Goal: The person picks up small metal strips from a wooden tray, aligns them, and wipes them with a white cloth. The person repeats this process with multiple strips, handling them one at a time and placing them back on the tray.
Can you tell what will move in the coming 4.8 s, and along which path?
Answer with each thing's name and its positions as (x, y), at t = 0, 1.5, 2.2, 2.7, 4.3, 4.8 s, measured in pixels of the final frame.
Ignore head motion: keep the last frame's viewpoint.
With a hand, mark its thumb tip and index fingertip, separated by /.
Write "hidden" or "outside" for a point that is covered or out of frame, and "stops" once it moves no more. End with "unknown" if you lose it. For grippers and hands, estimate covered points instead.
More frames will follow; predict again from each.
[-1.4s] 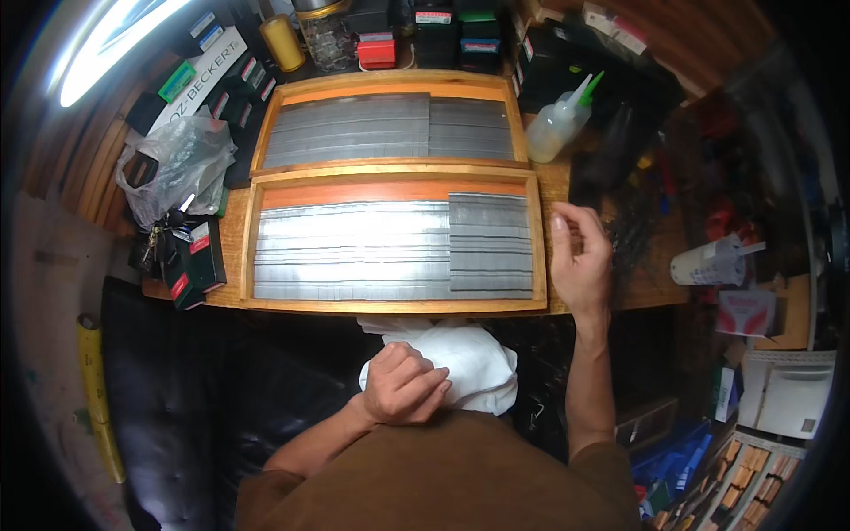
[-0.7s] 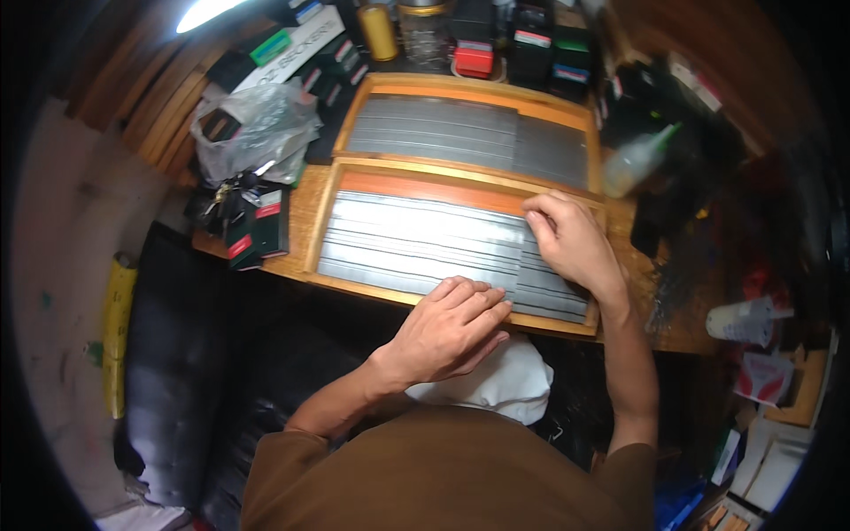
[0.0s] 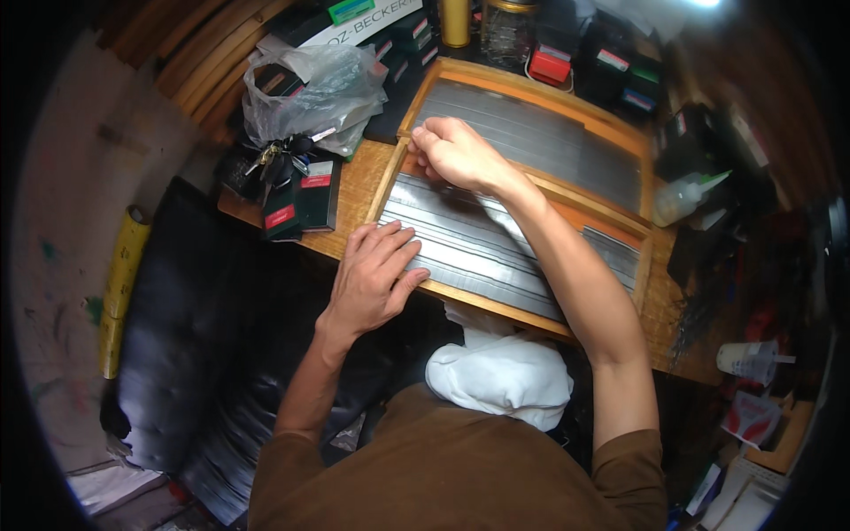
narrow bundle of metal strips: hidden (433, 201) (419, 217) (427, 220) (502, 248) (498, 247)
left hand: (424, 273)/(416, 245) (414, 219)/(413, 206) (393, 211)/(404, 207) (414, 215)/(424, 211) (499, 250)/(497, 227) (494, 249)/(494, 225)
right hand: (412, 128)/(416, 153) (460, 182)/(469, 163) (498, 188)/(506, 172) (497, 193)/(500, 185) (636, 202)/(597, 245) (616, 223)/(594, 245)

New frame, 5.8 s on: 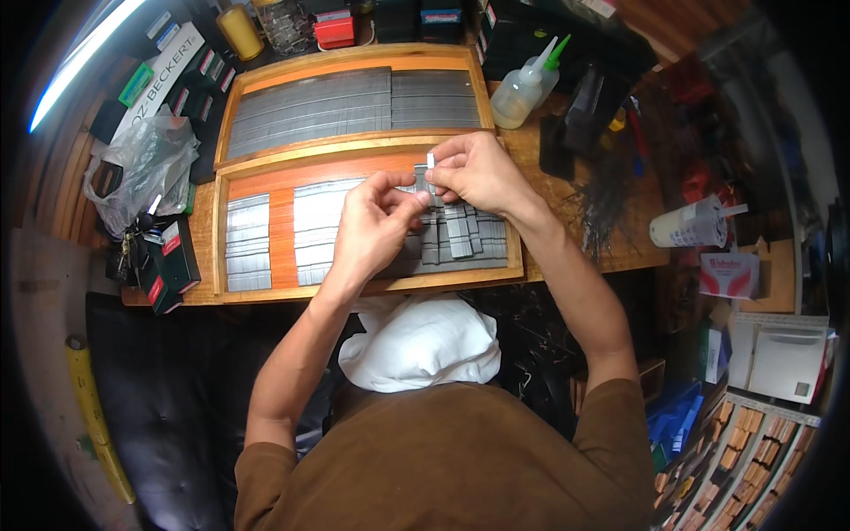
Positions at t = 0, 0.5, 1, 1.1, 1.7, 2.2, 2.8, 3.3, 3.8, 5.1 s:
narrow bundle of metal strips: (432, 190) (441, 213) hidden hidden hidden hidden hidden hidden hidden hidden
left hand: (424, 195)/(415, 183) (414, 211)/(423, 205) (435, 222)/(439, 203) (418, 241)/(421, 223) (294, 271)/(281, 270) (288, 288)/(266, 278) (289, 288)/(268, 277) (279, 276)/(261, 268) (291, 280)/(277, 272) (191, 210)/(195, 205)
right hand: (425, 172)/(429, 162) (442, 170)/(448, 152) (459, 193)/(459, 182) (439, 188)/(436, 184) (255, 141)/(267, 171) (271, 229)/(271, 194) (275, 255)/(259, 198) (272, 256)/(258, 226) (289, 246)/(278, 225) (217, 232)/(218, 213)

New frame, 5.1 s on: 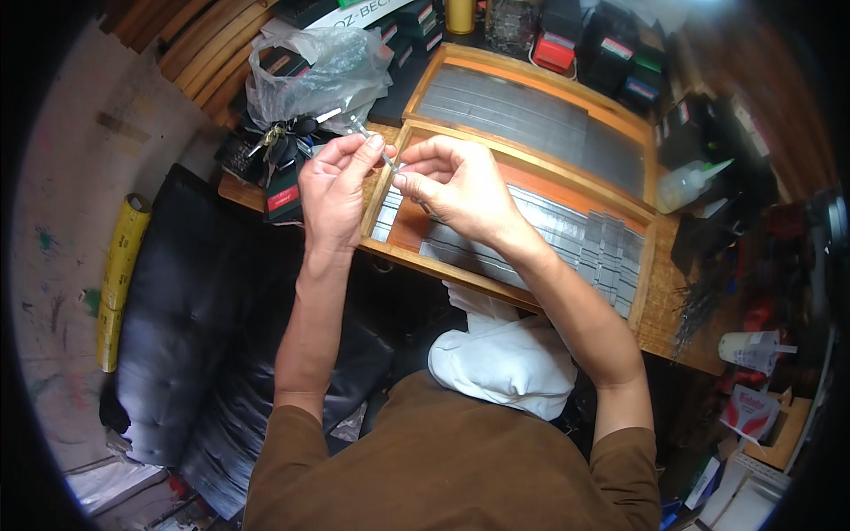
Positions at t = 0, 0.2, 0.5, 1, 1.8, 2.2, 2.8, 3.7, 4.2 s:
wide bundle of metal strips: (389, 208) (389, 208) (389, 208) (389, 208) (370, 175) (514, 282) (509, 334) (466, 345) (435, 324)
thin metal strip: (394, 167) (402, 168) (433, 196) (421, 192) (424, 183) (543, 313) hidden hidden hidden
left hand: (374, 142)/(378, 140) (371, 168)/(369, 159) (385, 214)/(373, 190) (375, 187)/(370, 171) (365, 150)/(367, 148) (506, 261)/(506, 258) (512, 313)/(513, 300) (463, 337)/(468, 332) (441, 325)/(444, 319)
right hand: (398, 178)/(401, 160) (435, 184)/(429, 177) (461, 202)/(456, 200) (441, 195)/(433, 187) (466, 204)/(460, 193) (540, 315)/(546, 305) (521, 384)/(526, 370) (517, 415)/(518, 399) (563, 392)/(565, 381)

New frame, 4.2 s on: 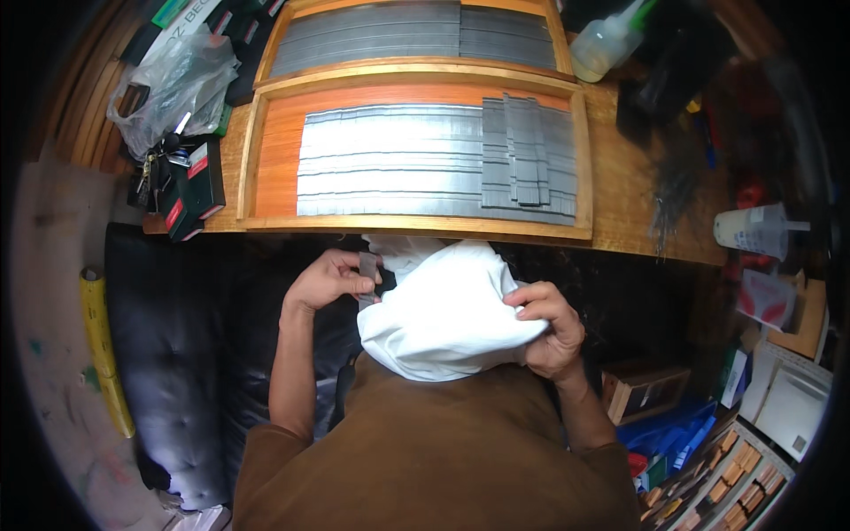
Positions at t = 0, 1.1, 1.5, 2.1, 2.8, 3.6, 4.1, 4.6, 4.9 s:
white cloth: (445, 315) (458, 311) (466, 298) (473, 300) (461, 288) stops
wide bundle of metal strips: (368, 281) (307, 302) (389, 305) (451, 322) (467, 305) (460, 313) (458, 320) stops
left hand: (375, 281)/(380, 273) (311, 290)/(315, 281) (391, 309)/(400, 296) (461, 307)/(465, 302) (478, 290)/(483, 284) (469, 298)/(477, 267) (467, 307)/(476, 279) (472, 309)/(481, 288) (469, 308)/(476, 279)
right hand: (524, 325)/(518, 313) (549, 341)/(538, 292) (514, 282)/(540, 255) (510, 306)/(499, 275) (456, 376)/(455, 362) (617, 302)/(564, 277) (611, 281)/(553, 268) (614, 278)/(552, 269) unknown

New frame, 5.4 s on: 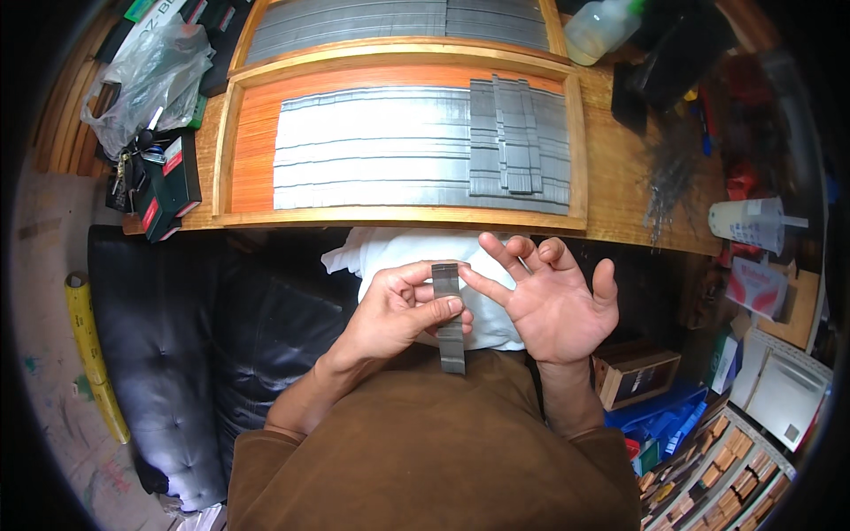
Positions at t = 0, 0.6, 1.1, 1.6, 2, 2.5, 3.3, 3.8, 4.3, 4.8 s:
wide bundle of metal strips: (449, 317) (455, 321) (436, 310) (450, 286) (452, 281) (443, 298) (429, 321) (428, 291) (431, 272) (434, 281)
left hand: (458, 302)/(467, 275) (465, 306)/(475, 278) (444, 288)/(452, 274) (462, 266)/(467, 259) (462, 289)/(465, 279) (455, 301)/(460, 294) (442, 328)/(442, 322) (441, 294)/(443, 283) (449, 280)/(447, 271) (448, 284)/(448, 275)

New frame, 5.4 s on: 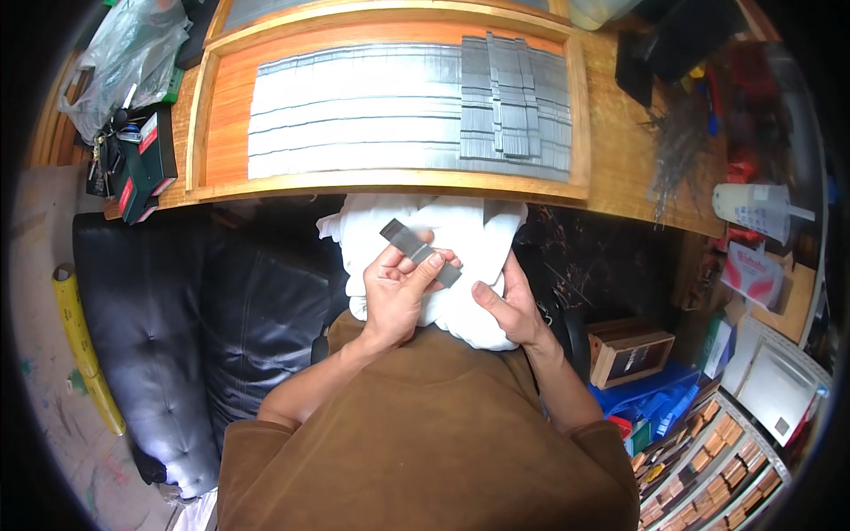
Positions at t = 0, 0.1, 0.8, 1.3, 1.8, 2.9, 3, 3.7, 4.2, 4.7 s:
wide bundle of metal strips: (421, 254) (418, 257) (422, 258) (418, 269) (434, 277) (439, 253) (438, 253) (456, 227) (444, 304) (427, 256)
left hand: (435, 255)/(432, 239) (429, 251)/(433, 238) (431, 249)/(446, 251) (414, 252)/(429, 252) (442, 260)/(453, 265) (448, 231)/(453, 233) (448, 231)/(451, 234) (448, 217)/(484, 196) (460, 283)/(465, 285) (437, 255)/(439, 252)
right hand: (475, 285)/(474, 243) (467, 284)/(472, 245) (449, 276)/(462, 252) (464, 277)/(470, 254) (453, 354)/(456, 339) (432, 326)/(430, 314) (429, 324)/(428, 312) (461, 229)/(455, 191) (445, 253)/(447, 248) (424, 246)/(421, 231)

